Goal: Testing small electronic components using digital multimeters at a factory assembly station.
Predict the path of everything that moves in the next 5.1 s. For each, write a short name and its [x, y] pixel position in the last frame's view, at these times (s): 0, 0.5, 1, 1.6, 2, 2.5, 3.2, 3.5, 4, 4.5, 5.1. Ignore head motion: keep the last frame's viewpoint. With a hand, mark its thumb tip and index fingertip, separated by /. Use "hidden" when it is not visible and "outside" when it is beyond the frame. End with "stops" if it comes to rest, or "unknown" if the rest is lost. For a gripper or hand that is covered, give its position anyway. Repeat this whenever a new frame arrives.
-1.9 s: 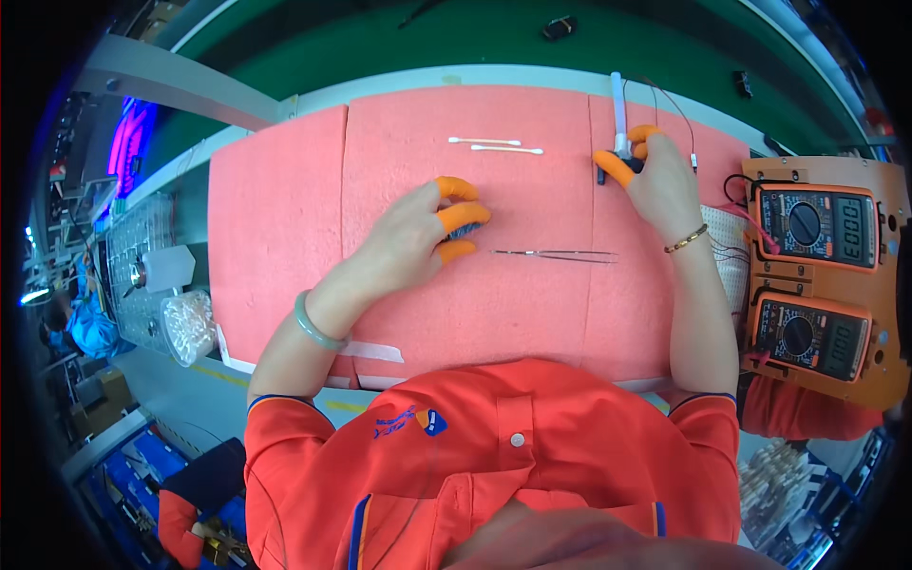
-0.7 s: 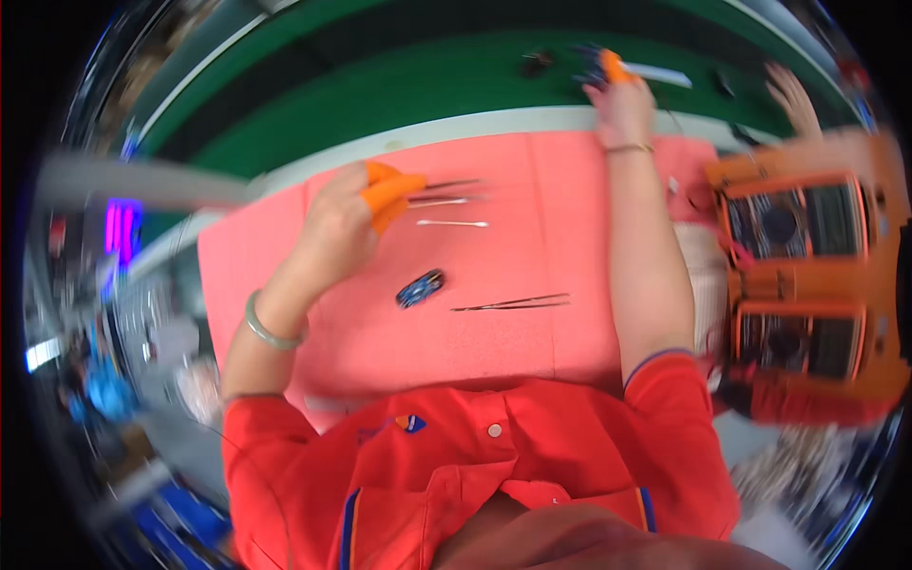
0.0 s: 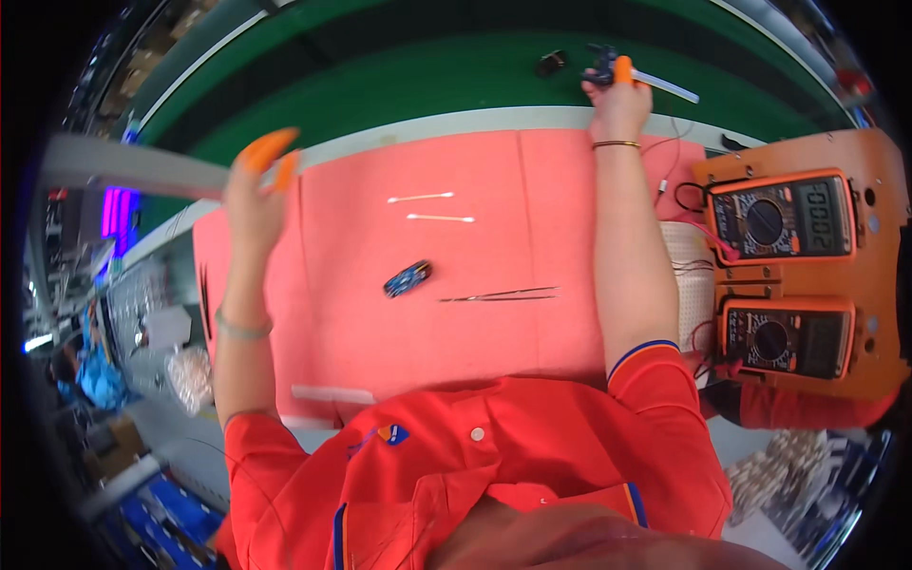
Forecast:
test connector with clear tube and wires: [613, 68] [590, 60] [569, 58] [547, 52] [539, 56] [503, 76] [503, 74] [514, 67] [504, 77] [518, 58] [580, 60]
small black electronic module: [551, 61] [563, 50] [541, 50] [521, 51] [512, 51] [480, 66] [483, 62] [492, 56] [490, 59] [492, 48] [508, 47]
left hand: [292, 159]/[288, 137] [567, 63]/[557, 45] [544, 71]/[526, 43] [520, 59]/[513, 40] [510, 66]/[515, 46] [481, 64]/[483, 53] [488, 63]/[488, 49] [490, 60]/[490, 43] [492, 64]/[492, 47] [490, 59]/[486, 37] [486, 35]/[513, 20]
right hand: [620, 63]/[616, 65] [598, 63]/[603, 58] [570, 59]/[579, 48] [550, 55]/[558, 42] [532, 60]/[537, 47] [484, 89]/[499, 63] [483, 91]/[508, 65] [495, 77]/[515, 53] [496, 87]/[508, 57] [503, 72]/[510, 50] [578, 53]/[575, 43]

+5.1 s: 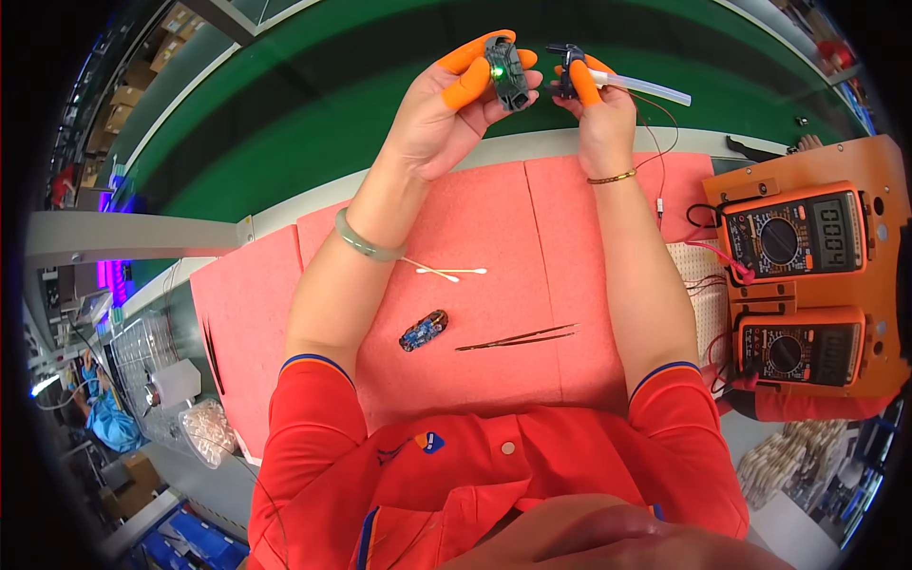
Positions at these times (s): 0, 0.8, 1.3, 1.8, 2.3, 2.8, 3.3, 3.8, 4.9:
test connector with clear tube and wires: [579, 74] [562, 78] [543, 70] [542, 73] [543, 81] [546, 89] [544, 88] [541, 85] [548, 79]
small black electronic module: [506, 71] [505, 100] stops
left hand: [482, 61]/[509, 39] [474, 65]/[459, 45] [740, 82]/[746, 103] [708, 115]/[713, 118] [716, 124]/[719, 129] [721, 127]/[722, 124] [727, 131]/[727, 129] [718, 124]/[717, 120] [715, 139]/[705, 122]
right hand: [577, 68]/[572, 56] [561, 69]/[559, 66] [544, 65]/[543, 65] [534, 72]/[542, 63] [533, 78]/[539, 67] [540, 83]/[542, 72] [540, 82]/[544, 71] [536, 80]/[541, 69] [540, 75]/[546, 63]

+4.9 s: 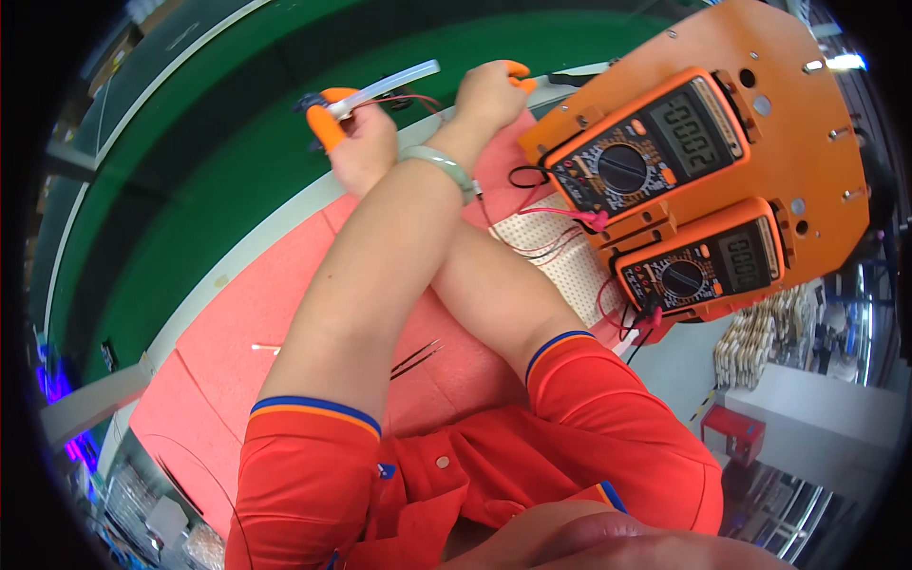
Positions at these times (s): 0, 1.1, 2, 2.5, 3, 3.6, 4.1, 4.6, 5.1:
test connector with clear tube and wires: [325, 114] [311, 115] [340, 91] [364, 90] [272, 154] [276, 152] [280, 169] [327, 106] [321, 112]
small black electronic module: hidden hidden [529, 33] [354, 9] [243, 174] [256, 187] [264, 195] [299, 122] [295, 128]
small black electronic module: [108, 353] [108, 353] [108, 353] [108, 353] [108, 353] [108, 353] [108, 353] [143, 275] [195, 200]
left hand: [533, 86]/[520, 73] [509, 94]/[509, 82] [510, 27]/[474, 18] [355, 18]/outside [221, 166]/[245, 163] [231, 167]/[245, 181] [242, 169]/[246, 180] [154, 225]/[138, 213] [189, 204]/[183, 173]
right hand: [313, 115]/[320, 98] [304, 122]/[315, 104] [323, 94]/[328, 89] [358, 81]/[354, 82] [277, 164]/[272, 135] [277, 164]/[269, 145] [271, 178]/[268, 172] [325, 102]/[316, 101] [313, 106]/[306, 108]

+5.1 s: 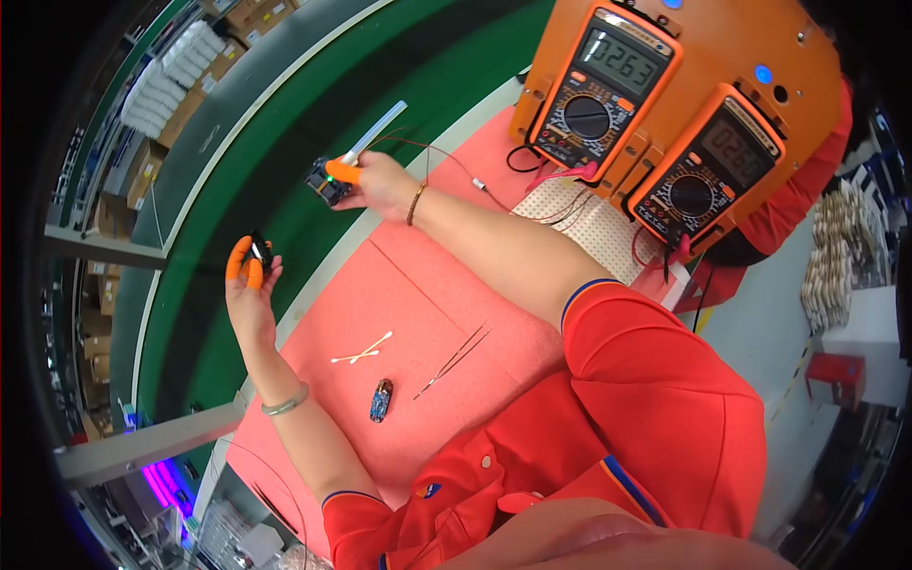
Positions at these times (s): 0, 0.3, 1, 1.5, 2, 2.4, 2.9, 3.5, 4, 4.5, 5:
test connector with clear tube and wires: [342, 168] [329, 180] [311, 205] [318, 195] [314, 204] [324, 172] [363, 136] [369, 141] [386, 122] [356, 145] [331, 180]
small black electronic module: [325, 185] [314, 197] [303, 222] [308, 226] [314, 230] [299, 229] [347, 223] [289, 266] [328, 187] [335, 192] hidden
small black electronic module: [259, 252] [279, 244] [292, 240] [297, 239] [277, 247] [281, 218] [326, 168] [337, 167] [356, 145] [329, 170] [320, 193]
small black electronic module: hidden [199, 400] [199, 400] [199, 400] [199, 400] [199, 400] [199, 400] [199, 400] [199, 400] [237, 308] [289, 225]
left hand: [256, 261]/[246, 240] [289, 254]/[278, 234] [290, 253]/[286, 235] [301, 247]/[301, 228] [305, 240]/[301, 225] [297, 239]/[288, 225] [355, 223]/[343, 199] [262, 264]/[279, 230] [328, 188]/[329, 181] [220, 329]/[208, 333] [294, 242]/[286, 225]
right hand: [333, 165]/[329, 169] [320, 182]/[319, 182] [305, 216]/[314, 206] [312, 205]/[316, 204] [315, 206]/[311, 200] [328, 174]/[320, 169] [380, 115]/[366, 131] [367, 144]/[361, 139] [382, 127]/[377, 123] [356, 138]/[351, 142] [320, 185]/[322, 178]

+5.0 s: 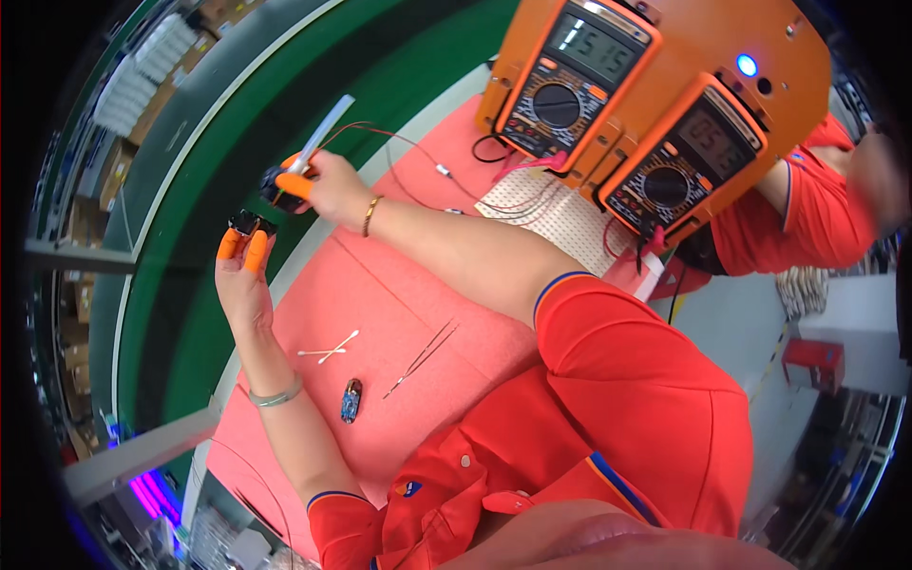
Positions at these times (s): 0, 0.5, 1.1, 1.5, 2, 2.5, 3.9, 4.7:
test connector with clear tube and wires: [294, 174] [276, 188] [302, 156] [308, 146] [274, 187] [269, 214] [312, 160] [261, 226]
small black module with blue circuit board: [351, 400] [351, 400] [351, 400] [351, 400] [351, 400] [351, 400] [351, 400] [255, 323]
small black electronic module: [278, 190] [269, 217] [241, 242] [233, 227] [343, 135] stops
small black electronic module: [249, 224] [231, 237] [270, 187] [285, 166] [259, 198] [252, 223] [270, 213] [330, 137]
left hand: [258, 239]/[250, 222] [261, 232]/[258, 219] [246, 246]/[225, 225] [228, 226]/[226, 205] [262, 215]/[260, 205] [253, 234]/[252, 223] [228, 232]/[232, 210] [244, 329]/[247, 302]
right hand: [282, 180]/[284, 172] [270, 192]/[267, 180] [294, 159]/[295, 145] [303, 148]/[303, 136] [273, 197]/[276, 176] [267, 238]/[265, 211] [311, 138]/[305, 146] [251, 209]/[239, 208]

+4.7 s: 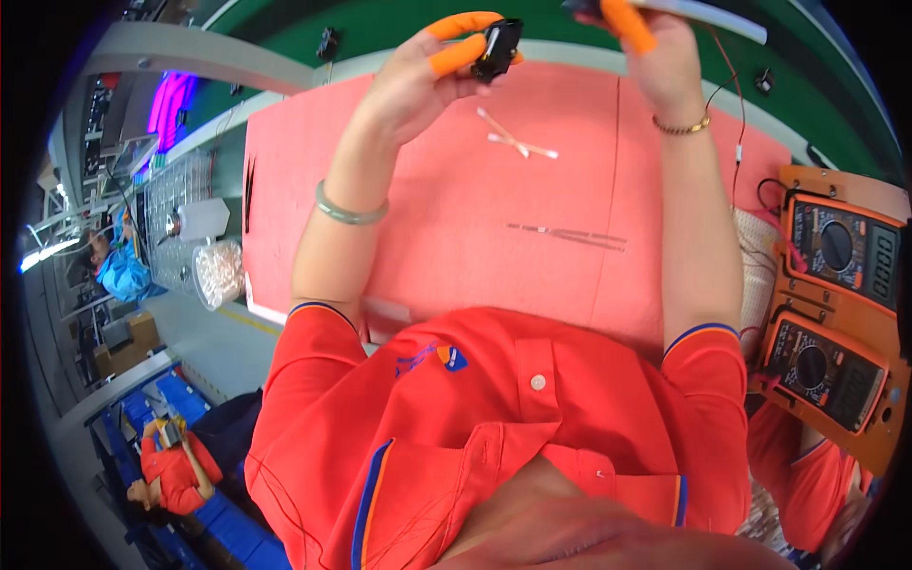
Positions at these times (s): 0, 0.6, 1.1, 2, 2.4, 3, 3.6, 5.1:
test connector with clear tube and wires: [613, 6] [587, 11] [632, 4] outside outside [553, 23] outside [629, 35]
small black module with blue circuit board: [497, 48] [551, 6] outside outside outside [539, 3] outside outside
small black electronic module: [654, 20] [713, 41] stops
left hand: [477, 40]/[501, 28] outside/[571, 6] [569, 0]/outside outside outside outside [548, 7]/outside outside
right hand: outside [594, 23]/outside outside outside outside [540, 39]/[554, 5] [578, 8]/outside [586, 10]/outside

